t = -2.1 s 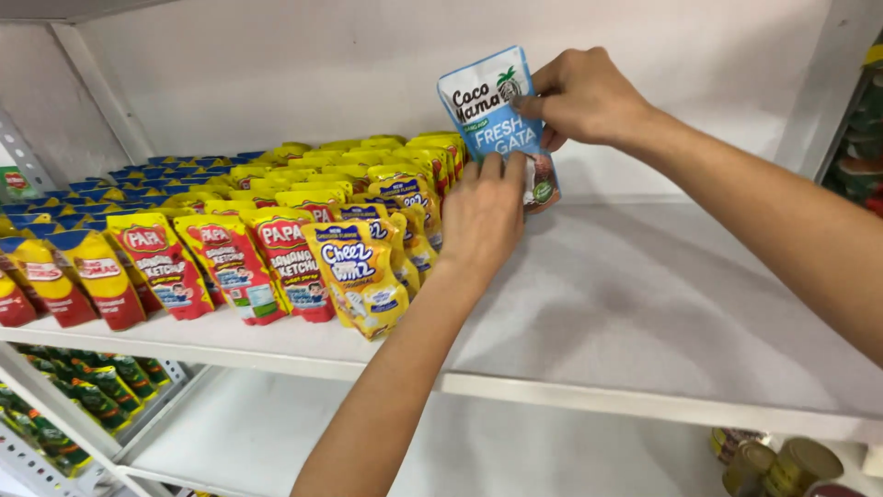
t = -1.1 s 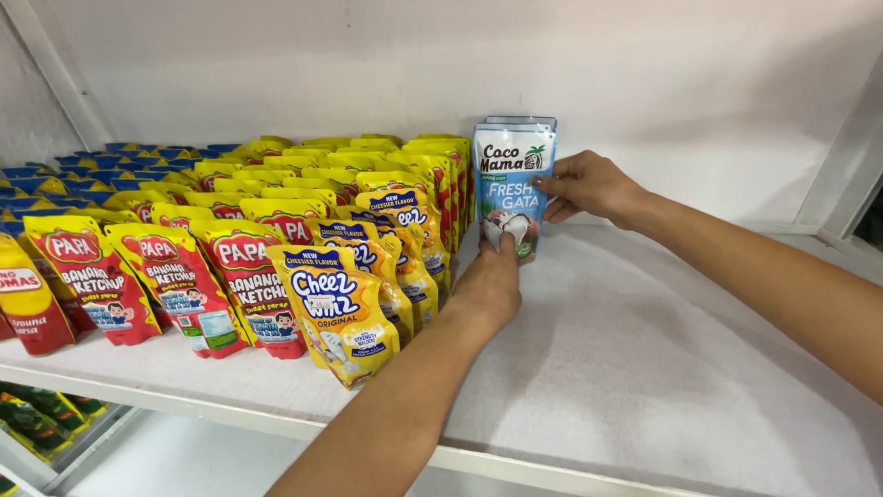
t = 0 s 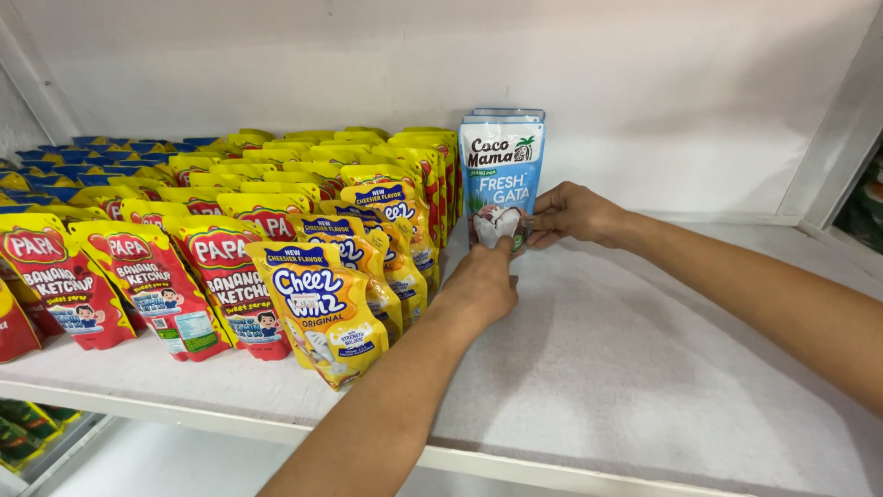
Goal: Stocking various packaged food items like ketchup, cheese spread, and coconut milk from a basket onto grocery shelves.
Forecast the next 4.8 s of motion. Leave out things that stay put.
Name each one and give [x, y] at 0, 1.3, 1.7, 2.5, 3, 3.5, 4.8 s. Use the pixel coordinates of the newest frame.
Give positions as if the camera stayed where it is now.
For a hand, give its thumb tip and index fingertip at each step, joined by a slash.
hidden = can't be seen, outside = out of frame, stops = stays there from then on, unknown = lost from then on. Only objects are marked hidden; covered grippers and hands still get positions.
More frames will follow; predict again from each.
blue Coco Mama coconut milk pouch: [501, 186] [429, 482] stops
left hand: [511, 283]/[508, 248] [540, 419]/[550, 383] outside outside outside outside outside
right hand: [528, 221]/[519, 225] [591, 448]/[581, 356] outside outside outside outside outside

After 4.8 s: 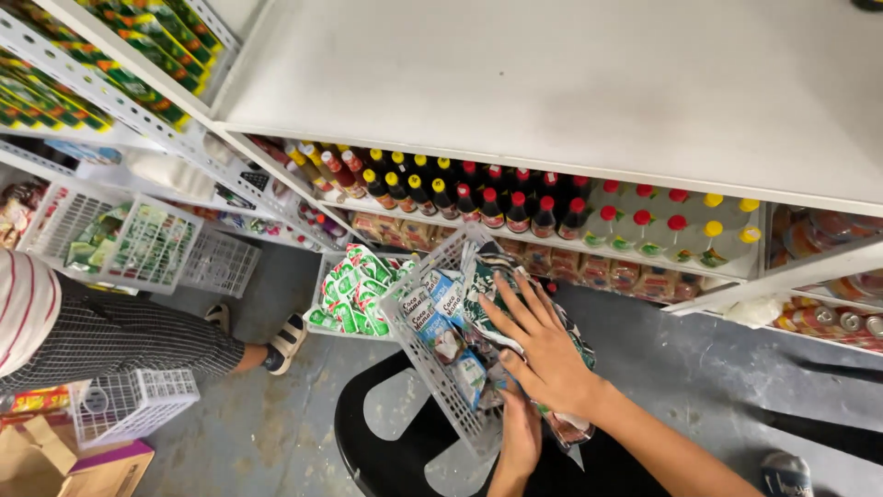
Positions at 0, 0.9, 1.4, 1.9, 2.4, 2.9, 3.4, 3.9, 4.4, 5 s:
blue Coco Mama coconut milk pouch: hidden [521, 322] [476, 276] [511, 385] [448, 297] [468, 294] [575, 251] [736, 131] hidden hidden
dark multicolored patterned cloth: [517, 311] [524, 434] [522, 351] [475, 333] [511, 340] [511, 396] [496, 339] stops
left hand: [493, 378]/[517, 345] [487, 329]/[478, 295] [469, 337]/[478, 292] [478, 350]/[495, 307] [436, 331]/[462, 294] [500, 312]/[447, 267] [551, 318]/[515, 257] [640, 252]/[636, 184] unknown
right hand: [497, 356]/[481, 298] [559, 321]/[517, 328] [520, 389]/[502, 352] [479, 337]/[462, 283] [511, 387]/[493, 358] [514, 367]/[514, 314] [586, 302]/[582, 258] [776, 166]/[766, 158] unknown

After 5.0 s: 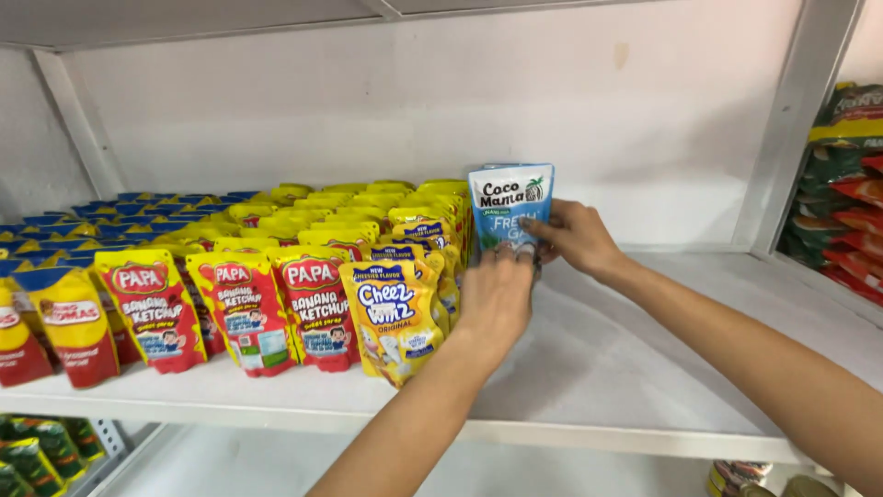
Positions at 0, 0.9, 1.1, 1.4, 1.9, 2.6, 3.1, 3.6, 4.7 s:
blue Coco Mama coconut milk pouch: [512, 221] [511, 236] [512, 232] [511, 234] [515, 228] [512, 321] hidden hidden hidden
left hand: [521, 282]/[520, 262] [532, 326]/[514, 286] [531, 324]/[512, 285] [531, 327]/[512, 286] [528, 313]/[521, 288] outside outside outside outside
right hand: [526, 224]/[531, 226] [525, 279]/[525, 275] [527, 277]/[525, 275] [527, 279]/[528, 283] [540, 299]/[567, 283] outside outside outside outside

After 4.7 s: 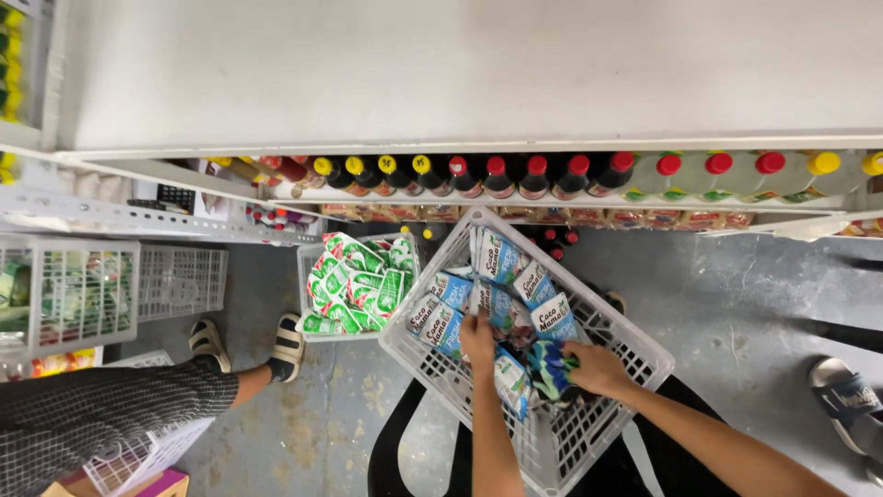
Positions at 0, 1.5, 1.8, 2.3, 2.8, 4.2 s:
blue Coco Mama coconut milk pouch: [502, 312] [670, 461] [607, 393] [567, 332] [586, 400] hidden
dark multicolored patterned cloth: [552, 370] [669, 413] outside outside outside outside
left hand: [482, 305]/[477, 309] [584, 451]/[606, 406] [513, 387]/[501, 346] [536, 371]/[583, 317] [590, 408]/[574, 334] unknown
right hand: [575, 373]/[563, 352] [622, 355]/[622, 308] [657, 372]/[653, 325] outside/[634, 442] [628, 388]/[609, 321] outside

